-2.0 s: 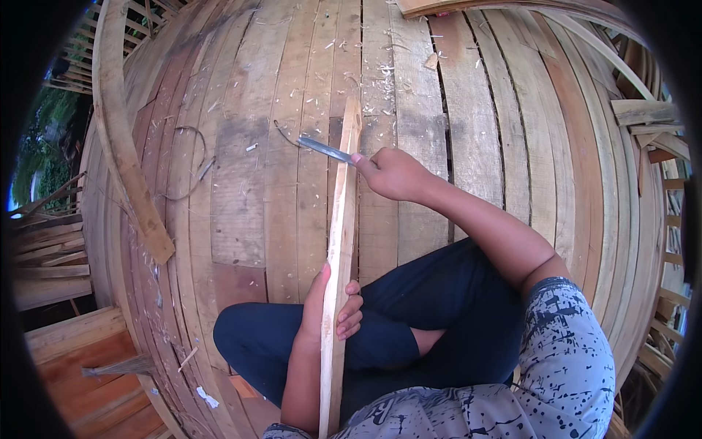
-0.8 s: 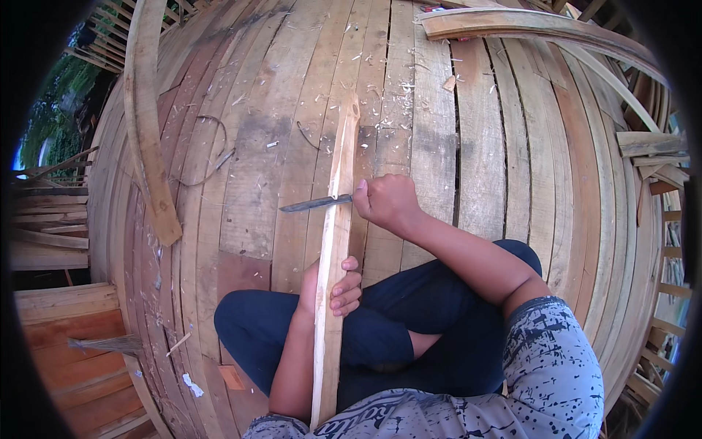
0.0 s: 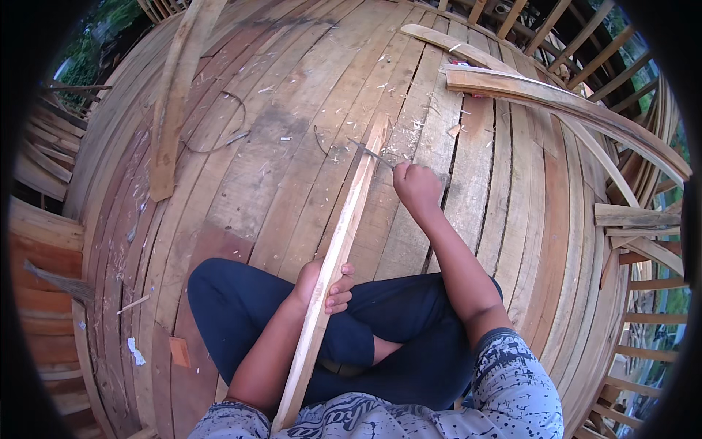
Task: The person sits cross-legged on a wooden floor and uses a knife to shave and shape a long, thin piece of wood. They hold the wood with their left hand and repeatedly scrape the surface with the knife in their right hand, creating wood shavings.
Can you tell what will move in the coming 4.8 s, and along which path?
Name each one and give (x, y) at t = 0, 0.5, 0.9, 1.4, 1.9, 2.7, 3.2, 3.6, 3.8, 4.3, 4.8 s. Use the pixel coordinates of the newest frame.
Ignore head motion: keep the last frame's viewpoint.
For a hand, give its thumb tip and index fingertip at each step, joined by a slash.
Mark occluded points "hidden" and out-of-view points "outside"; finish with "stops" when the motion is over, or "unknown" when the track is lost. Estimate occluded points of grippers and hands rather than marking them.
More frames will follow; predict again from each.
knife with steel blade: (380, 159) (329, 204) (360, 164) (342, 191) (342, 186) (367, 150) (337, 178) (326, 197) (361, 160) (399, 150) (404, 151)
long thin pale wooden stick: (335, 261) (317, 264) (321, 262) (319, 263) (318, 265) (326, 266) (313, 264) (315, 263) (324, 262) (333, 260) (335, 267)
left hand: (335, 252)/(343, 270) (317, 254)/(326, 272) (323, 255)/(332, 271) (321, 253)/(329, 269) (318, 256)/(328, 272) (327, 259)/(334, 275) (313, 256)/(322, 272) (319, 254)/(327, 272) (324, 253)/(332, 271) (330, 264)/(337, 280) (331, 268)/(337, 288)
right hand: (401, 162)/(406, 182) (353, 192)/(364, 208) (382, 167)/(388, 187) (359, 184)/(368, 201) (354, 188)/(366, 205) (378, 160)/(384, 179) (362, 170)/(370, 190) (364, 174)/(373, 194) (377, 166)/(384, 185) (410, 153)/(413, 172) (423, 147)/(424, 165)

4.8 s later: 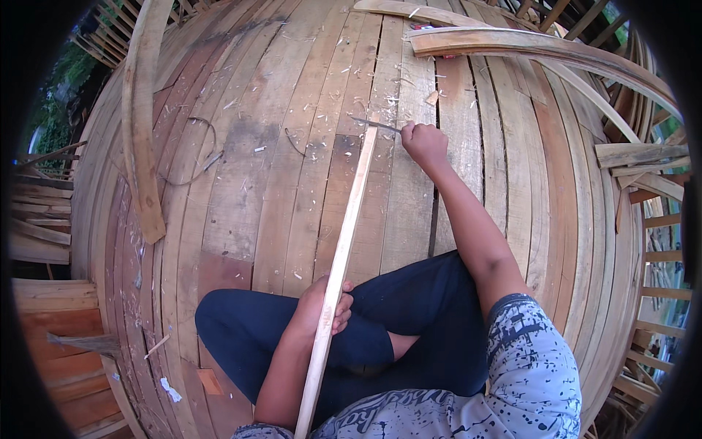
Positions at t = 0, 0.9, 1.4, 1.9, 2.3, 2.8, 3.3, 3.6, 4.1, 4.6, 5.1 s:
knife with steel blade: (388, 128) (325, 256) (335, 210) (337, 199) (321, 243) (326, 223) (330, 203) (328, 221) (329, 199) (340, 170) (341, 187)
long thin pale wooden stick: (338, 269) (330, 289) (332, 284) (334, 279) (332, 289) (334, 287) stops
left hand: (334, 271)/(344, 290) (311, 259)/(324, 275) (316, 254)/(334, 274) (321, 253)/(334, 269) (311, 260)/(323, 275) (312, 255)/(323, 271) (314, 254)/(322, 270) (315, 258)/(325, 273) (314, 253)/(323, 267) stops
right hand: (407, 120)/(413, 139) (342, 233)/(363, 240) (354, 199)/(371, 209) (353, 185)/(367, 193) (339, 226)/(359, 229) (346, 211)/(364, 217) (349, 196)/(366, 205) (349, 208)/(366, 216) (347, 193)/(363, 202) (355, 167)/(370, 179) (355, 194)/(371, 202)

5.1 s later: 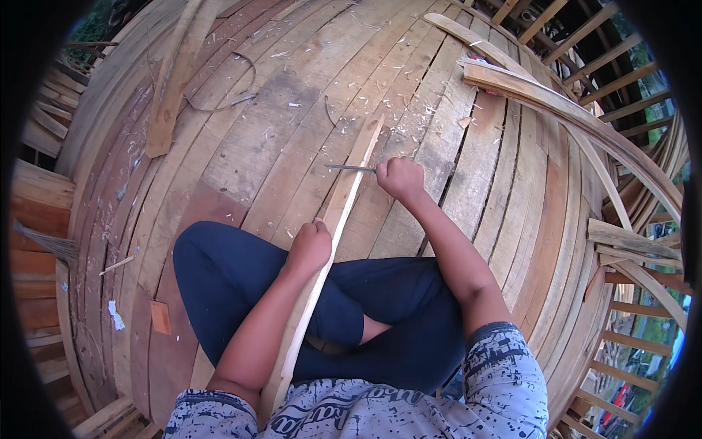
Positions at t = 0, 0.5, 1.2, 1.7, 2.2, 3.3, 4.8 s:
knife with steel blade: (362, 169) (369, 184) (369, 189) (381, 157) (345, 215) (415, 147) (370, 183)
long thin pale wooden stick: (327, 258) (328, 268) stops
left hand: (321, 217)/(318, 234) (326, 220)/(327, 238) (329, 218)/(333, 234) stops
right hand: (373, 179)/(383, 192) (389, 177)/(401, 191) (387, 174)/(400, 187) (394, 161)/(404, 175) (365, 206)/(383, 217) (428, 148)/(438, 163) (380, 189)/(396, 198)

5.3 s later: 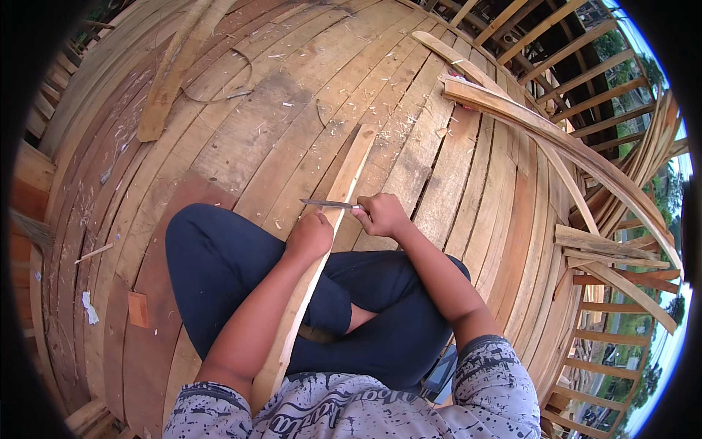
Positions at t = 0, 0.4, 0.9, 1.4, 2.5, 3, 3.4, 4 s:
knife with steel blade: (341, 205) (355, 177) (347, 176) (351, 175) (364, 155) (368, 160) (341, 177) (357, 169)
right hand: (356, 200)/(370, 206) (363, 187)/(375, 195) (362, 183)/(373, 190) (364, 184)/(372, 189) (365, 169)/(374, 186) (377, 168)/(382, 184) (356, 185)/(364, 200) (371, 177)/(377, 194)

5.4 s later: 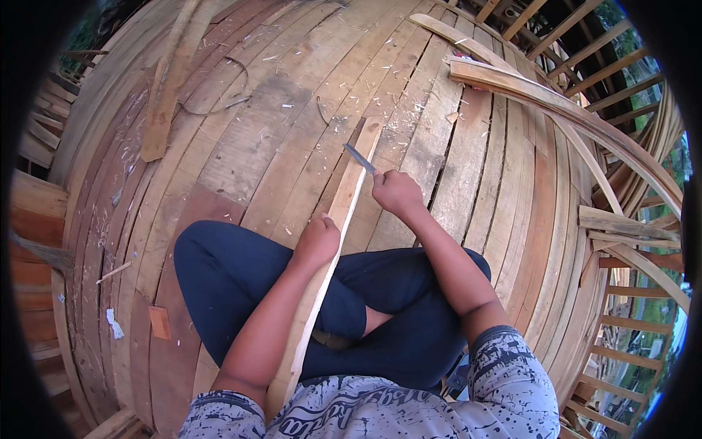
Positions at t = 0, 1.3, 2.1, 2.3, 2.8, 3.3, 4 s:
knife with steel blade: (365, 164) (375, 163) (359, 186) (358, 185) (348, 201) (350, 185) (340, 201)
left hand: (326, 214)/(325, 231) (326, 213)/(333, 232) (346, 208)/(348, 232) (361, 226)/(342, 229) (351, 232)/(338, 239) (347, 229)/(337, 237) (346, 229)/(338, 240)
right hand: (375, 173)/(384, 189) (390, 174)/(394, 180) (368, 199)/(378, 203) (365, 198)/(375, 203) (366, 195)/(379, 213) (372, 185)/(379, 200) (361, 200)/(380, 209)

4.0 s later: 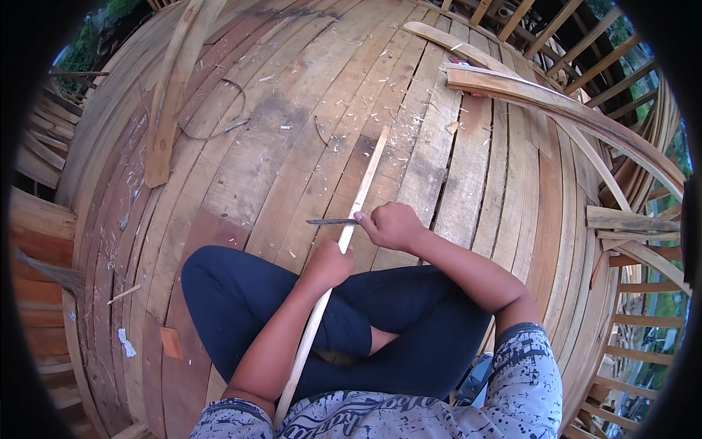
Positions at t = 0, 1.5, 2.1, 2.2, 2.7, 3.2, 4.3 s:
knife with steel blade: (343, 222) (350, 198) (350, 204) (362, 197) (359, 195) (362, 194) (372, 170)
long thin pale wooden stick: (333, 269) (334, 258) (334, 255) (339, 254) stops
right hand: (364, 221)/(383, 228) (366, 207)/(380, 212) (370, 208)/(384, 213) (378, 201)/(392, 205) (372, 199)/(388, 202) (374, 200)/(391, 201) (383, 178)/(399, 191)

